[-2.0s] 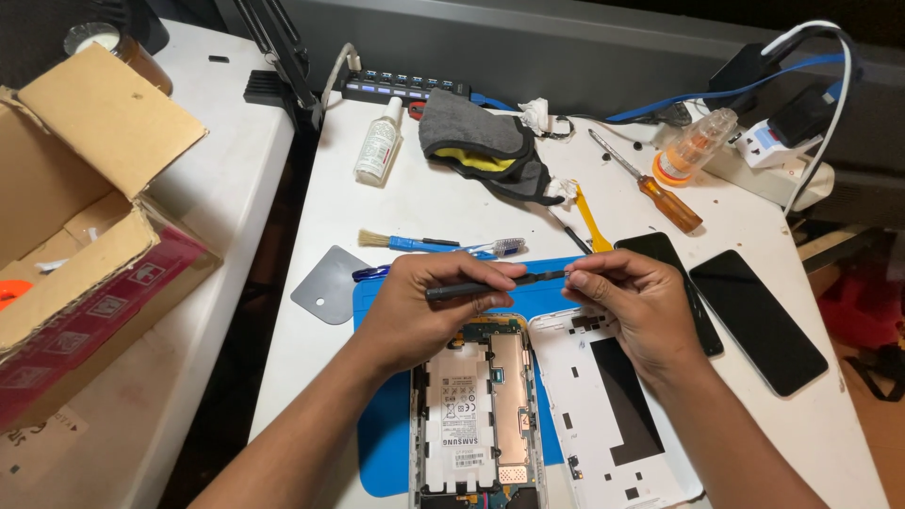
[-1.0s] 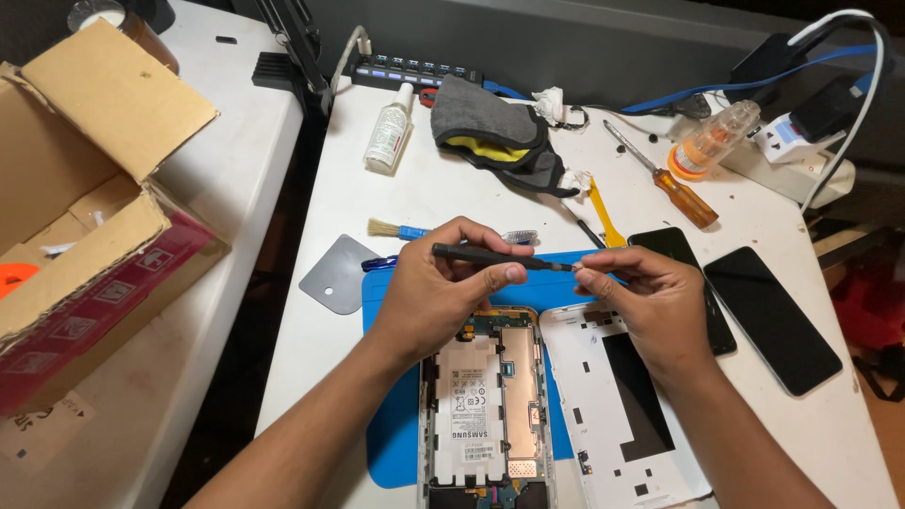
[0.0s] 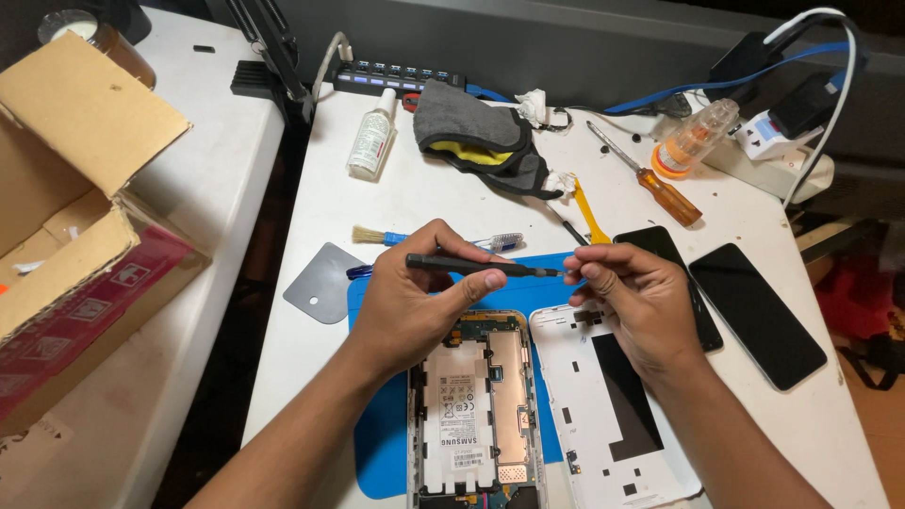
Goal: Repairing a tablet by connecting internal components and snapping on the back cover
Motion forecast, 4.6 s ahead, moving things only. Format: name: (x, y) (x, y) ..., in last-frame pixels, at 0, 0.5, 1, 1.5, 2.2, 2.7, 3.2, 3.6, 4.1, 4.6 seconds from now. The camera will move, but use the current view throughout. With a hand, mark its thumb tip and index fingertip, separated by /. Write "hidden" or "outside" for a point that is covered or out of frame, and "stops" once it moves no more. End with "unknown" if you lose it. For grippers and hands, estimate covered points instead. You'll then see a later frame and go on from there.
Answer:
black precision screwdriver: (485, 267) (478, 266) (491, 282) (500, 292) (495, 284) (479, 266) (484, 275) (488, 272) (441, 249) (337, 474)
left hand: (500, 274)/(487, 263) (497, 275)/(481, 264) (516, 296)/(495, 281) (524, 301)/(510, 297) (516, 291)/(501, 279) (501, 279)/(470, 262) (508, 288)/(477, 271) (508, 290)/(485, 270) (464, 262)/(446, 244) (356, 479)/(347, 440)
right hand: (584, 266)/(578, 252) (596, 261)/(590, 253) (592, 270)/(594, 257) (593, 266)/(597, 254) (581, 270)/(583, 253) (563, 289)/(568, 261) (570, 280)/(575, 267) (570, 281)/(575, 267) (556, 290)/(552, 258) (510, 405)/(497, 380)

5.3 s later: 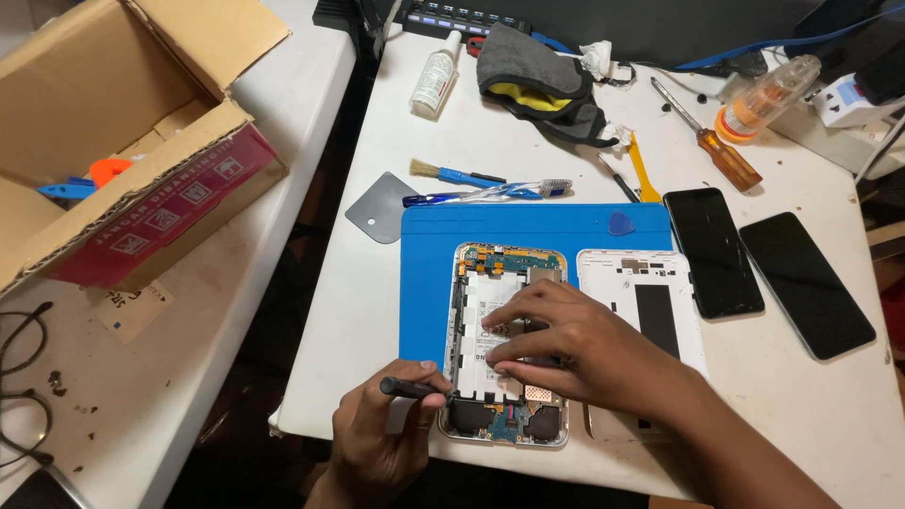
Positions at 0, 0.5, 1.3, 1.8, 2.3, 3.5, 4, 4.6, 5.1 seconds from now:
left hand: (439, 401)/(427, 368) (444, 398)/(436, 362) (443, 394)/(396, 362) (445, 400)/(404, 368) (451, 412)/(402, 391) (439, 389)/(394, 371) (445, 396)/(410, 371) (442, 408)/(401, 388) (444, 402)/(387, 392)

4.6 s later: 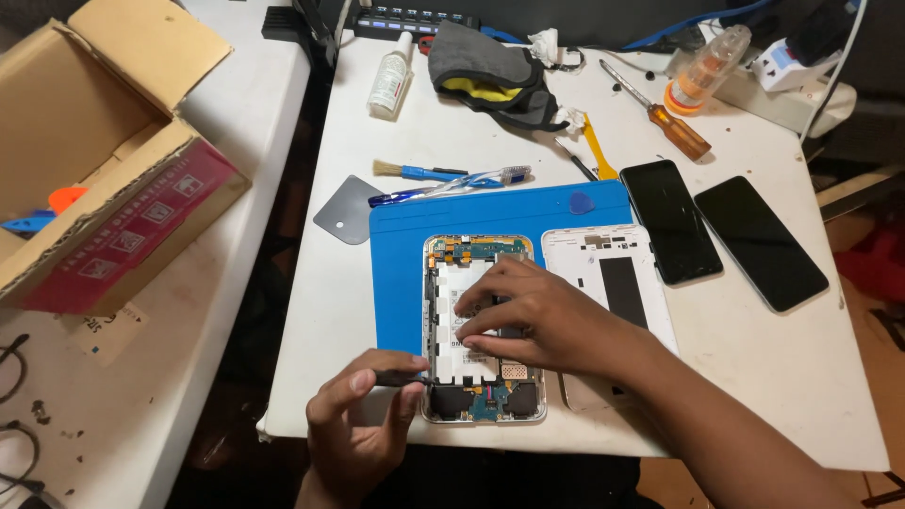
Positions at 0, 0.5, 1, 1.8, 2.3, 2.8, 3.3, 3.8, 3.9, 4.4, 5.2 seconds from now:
black precision screwdriver: (400, 379) (388, 380) (389, 386) (400, 380) (403, 382) (402, 380) (396, 388) (391, 397) (396, 389) (384, 384) (401, 385)
left hand: (415, 393)/(368, 376) (417, 387)/(355, 381) (422, 388)/(365, 377) (410, 383)/(367, 342) (419, 383)/(377, 345) (418, 381)/(368, 344) (417, 387)/(368, 352) (410, 396)/(372, 363) (412, 394)/(381, 361) (417, 385)/(366, 351) (427, 377)/(390, 350)
right hand: (466, 348)/(456, 339) (465, 352)/(456, 341) (451, 383)/(434, 348) (428, 419)/(428, 369) (427, 417)/(425, 363) (417, 434)/(428, 367) (414, 439)/(425, 360) (418, 433)/(421, 361) (417, 433)/(433, 365) (420, 431)/(428, 363) (414, 439)/(423, 364)

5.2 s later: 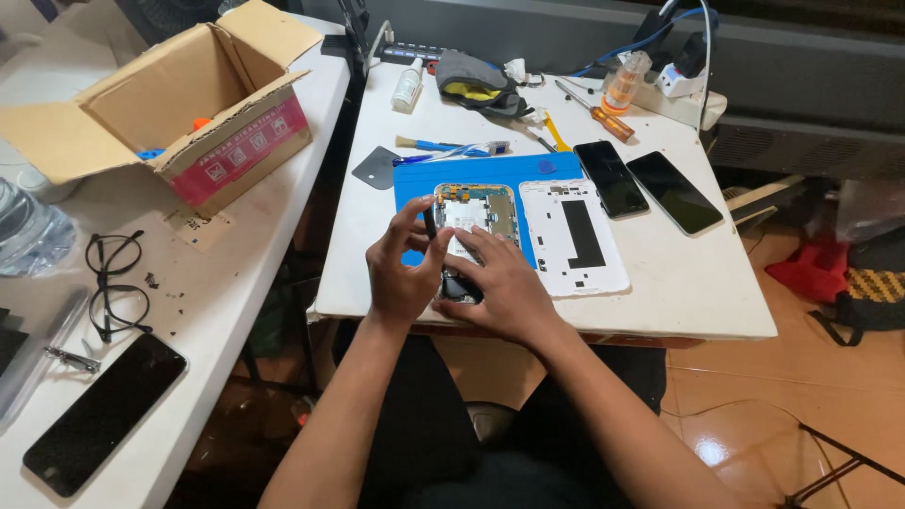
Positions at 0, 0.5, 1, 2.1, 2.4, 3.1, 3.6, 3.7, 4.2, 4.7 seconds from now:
black precision screwdriver: (431, 228) (435, 228) (444, 223) (486, 146) (473, 147) (476, 158) (470, 172) (470, 172) (451, 127) (443, 155)
left hand: (448, 229)/(427, 194) (453, 232)/(427, 198) (454, 233)/(448, 200) (498, 137)/(491, 152) (480, 131)/(478, 151) (483, 133)/(498, 137) (491, 155)/(500, 148) (491, 159)/(494, 148) (473, 133)/(475, 132) (458, 152)/(456, 161)
right hand: (432, 309)/(438, 260) (433, 307)/(438, 261) (434, 311)/(448, 267) (492, 243)/(491, 234) (529, 178)/(515, 158) (540, 171)/(530, 165) (529, 182)/(523, 173) (530, 178)/(525, 170) (520, 186)/(511, 171) (498, 220)/(486, 201)

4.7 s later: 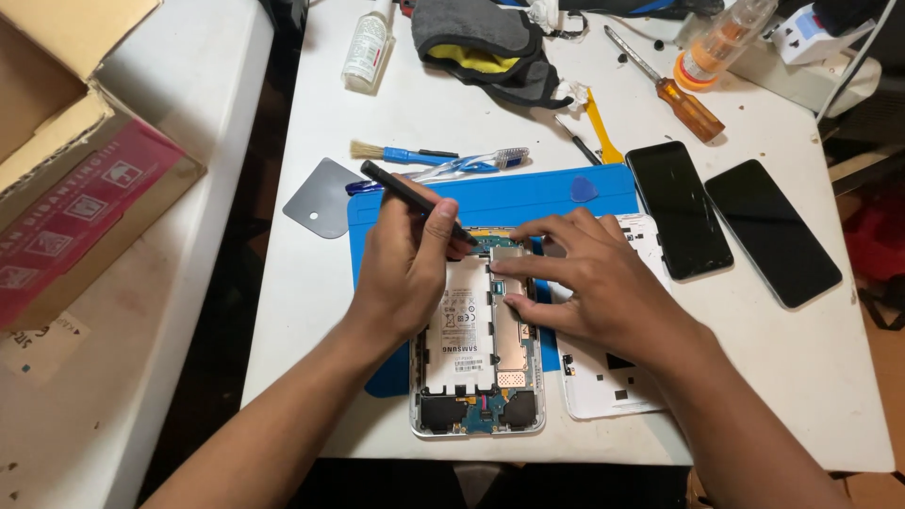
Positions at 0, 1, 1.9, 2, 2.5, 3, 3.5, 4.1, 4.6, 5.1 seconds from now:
black precision screwdriver: (423, 205) (463, 236) (463, 232) (464, 232) (469, 220) (480, 232) (483, 233) (481, 235) (482, 242) (490, 244)
left hand: (449, 205)/(446, 210) (493, 262)/(490, 258) (488, 242)/(480, 238) (489, 243)/(481, 238) (496, 257)/(459, 170) (485, 253)/(491, 190) (484, 248)/(493, 200) (472, 225)/(484, 182) (492, 233)/(490, 197) (494, 232)/(504, 191)
right hand: (510, 301)/(492, 272) (519, 305)/(503, 280) (519, 303)/(508, 282) (518, 303)/(507, 283) (521, 302)/(504, 281) (518, 303)/(502, 279) (516, 302)/(503, 280) (519, 305)/(499, 276) (520, 301)/(500, 272) (520, 306)/(499, 267)

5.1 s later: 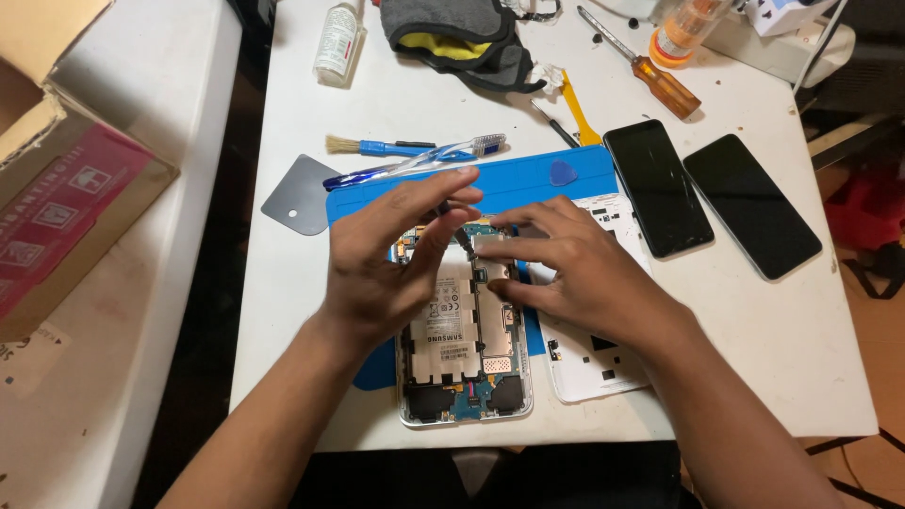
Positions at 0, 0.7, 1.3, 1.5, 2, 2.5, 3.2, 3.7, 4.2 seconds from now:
black precision screwdriver: (457, 230) (467, 213) (462, 212) (471, 212) (459, 213) (464, 219) (475, 214) (457, 207) (430, 186)
left hand: (462, 219)/(466, 176) (472, 209)/(457, 121) (476, 223)/(492, 207) (487, 228)/(490, 210) (464, 235)/(471, 233) (465, 241)/(479, 222) (485, 240)/(477, 238) (471, 244)/(473, 238) (468, 224)/(456, 196)
right hand: (500, 292)/(476, 254) (504, 184)/(471, 134) (465, 187)/(445, 154) (453, 194)/(481, 169) (468, 203)/(445, 174) (470, 219)/(437, 178) (445, 219)/(464, 203) (457, 205)/(455, 181) (490, 228)/(486, 230)

